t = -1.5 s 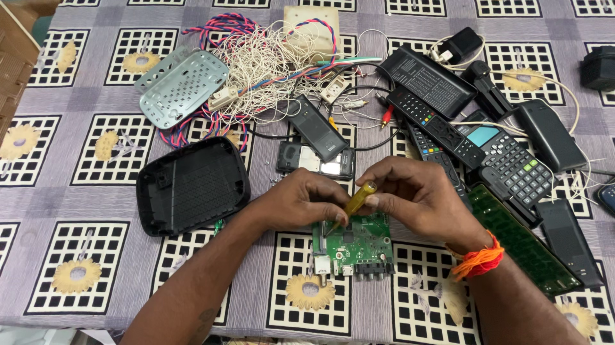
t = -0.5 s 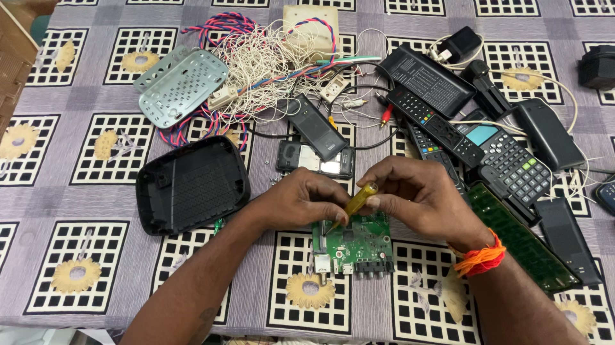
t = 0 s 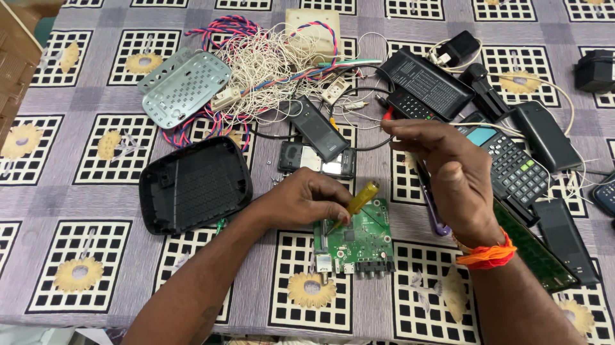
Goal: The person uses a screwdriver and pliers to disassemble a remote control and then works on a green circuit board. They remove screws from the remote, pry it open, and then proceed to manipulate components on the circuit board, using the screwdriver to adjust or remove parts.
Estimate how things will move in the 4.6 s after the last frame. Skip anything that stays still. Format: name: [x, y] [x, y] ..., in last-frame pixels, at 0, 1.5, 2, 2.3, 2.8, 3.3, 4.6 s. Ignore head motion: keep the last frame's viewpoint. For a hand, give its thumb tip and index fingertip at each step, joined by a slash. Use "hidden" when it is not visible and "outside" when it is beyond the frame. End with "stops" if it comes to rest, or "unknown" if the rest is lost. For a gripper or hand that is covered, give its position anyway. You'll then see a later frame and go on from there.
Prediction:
yellow-handled screwdriver: [354, 205] [354, 213] [335, 217] [300, 224] [278, 228] [278, 228] [332, 290]
green circuit board with ports: [355, 240] [353, 243] [358, 245] [356, 240] [351, 239] [350, 239] [374, 258]
left hand: [343, 218]/[351, 215] [342, 227]/[353, 217] [331, 232]/[341, 215] [300, 230]/[305, 214] [282, 232]/[283, 217] [279, 235]/[280, 222] [335, 295]/[336, 277]
right hand: [451, 169]/[401, 131] [423, 202]/[379, 110] [389, 275]/[389, 219] [401, 252]/[396, 212] [368, 282]/[367, 218] [363, 283]/[363, 217] [388, 228]/[385, 215]

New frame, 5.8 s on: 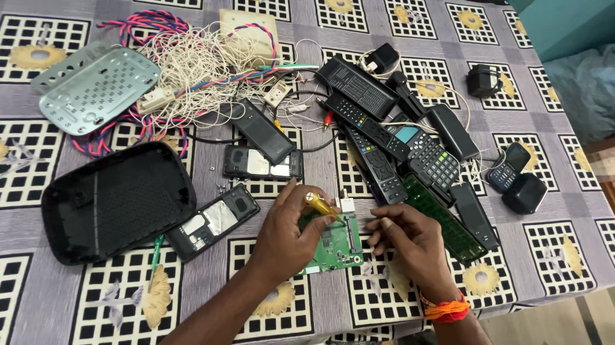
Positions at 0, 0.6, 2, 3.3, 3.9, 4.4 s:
yellow-handled screwdriver: [326, 210] [328, 210] [336, 212] [312, 208] [303, 213] [346, 209]
left hand: [329, 218]/[325, 202] [331, 221]/[328, 203] [336, 220]/[341, 213] [317, 216]/[319, 212] [311, 220]/[314, 214] [350, 219]/[355, 212]
right hand: [385, 221]/[374, 214] [385, 221]/[374, 213] [358, 219]/[335, 167] [403, 243]/[389, 220] [393, 252]/[380, 222] [392, 252]/[381, 223]

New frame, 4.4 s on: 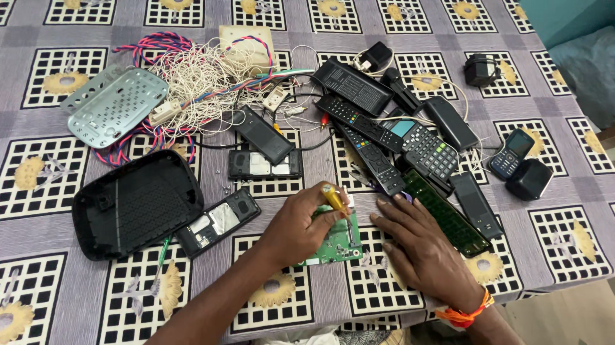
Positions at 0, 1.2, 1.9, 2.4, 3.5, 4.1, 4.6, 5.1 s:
yellow-handled screwdriver: [337, 203] [326, 206] [326, 207] [326, 209] [343, 223] [328, 203] stops
left hand: [342, 213]/[346, 206] [332, 217]/[333, 205] [330, 217]/[332, 205] [330, 219]/[334, 208] [345, 231]/[347, 217] [326, 214]/[336, 204] [330, 215]/[336, 206] [327, 219]/[337, 209]
right hand: [385, 244]/[373, 216] [359, 256]/[356, 216] [356, 261]/[357, 213] stops

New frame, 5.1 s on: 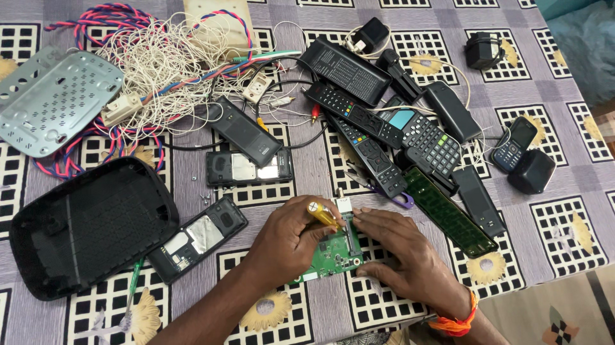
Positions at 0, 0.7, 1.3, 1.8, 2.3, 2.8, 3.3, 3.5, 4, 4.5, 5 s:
yellow-handled screwdriver: [327, 218] [327, 221] [364, 242] [314, 200] [331, 219] [332, 225] [331, 224] [331, 224] [335, 228] [305, 198] [310, 198]
left hand: [325, 230]/[336, 220] [325, 232]/[339, 224] [358, 247]/[365, 234] [321, 209]/[326, 204] [335, 232]/[343, 218] [338, 236]/[345, 223] [337, 233]/[345, 220] [336, 234]/[344, 221] [335, 237]/[347, 229] [314, 205]/[316, 196] [318, 210]/[313, 203]
right hand: [358, 275]/[357, 219] [358, 274]/[357, 220] [358, 276]/[358, 233] [359, 275]/[358, 219] [358, 275]/[358, 221] [358, 274]/[358, 220] [359, 275]/[358, 221] [359, 275]/[359, 221] [359, 273]/[358, 219] [360, 273]/[360, 220] [361, 274]/[359, 227]

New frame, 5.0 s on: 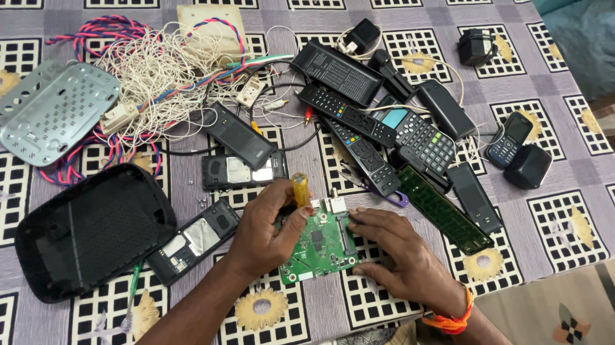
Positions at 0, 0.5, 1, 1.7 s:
yellow-handled screwdriver: [302, 198] [298, 193] [287, 172] [270, 160]
purple-handled scissors: [381, 193] [381, 193] [388, 204] [409, 227]
left hand: [309, 210]/[305, 204] [304, 204]/[301, 192] [291, 183]/[285, 165] [298, 202]/[292, 177]
right hand: [355, 273]/[351, 225] [396, 223]/[396, 206] [385, 218]/[390, 196] [439, 239]/[437, 229]

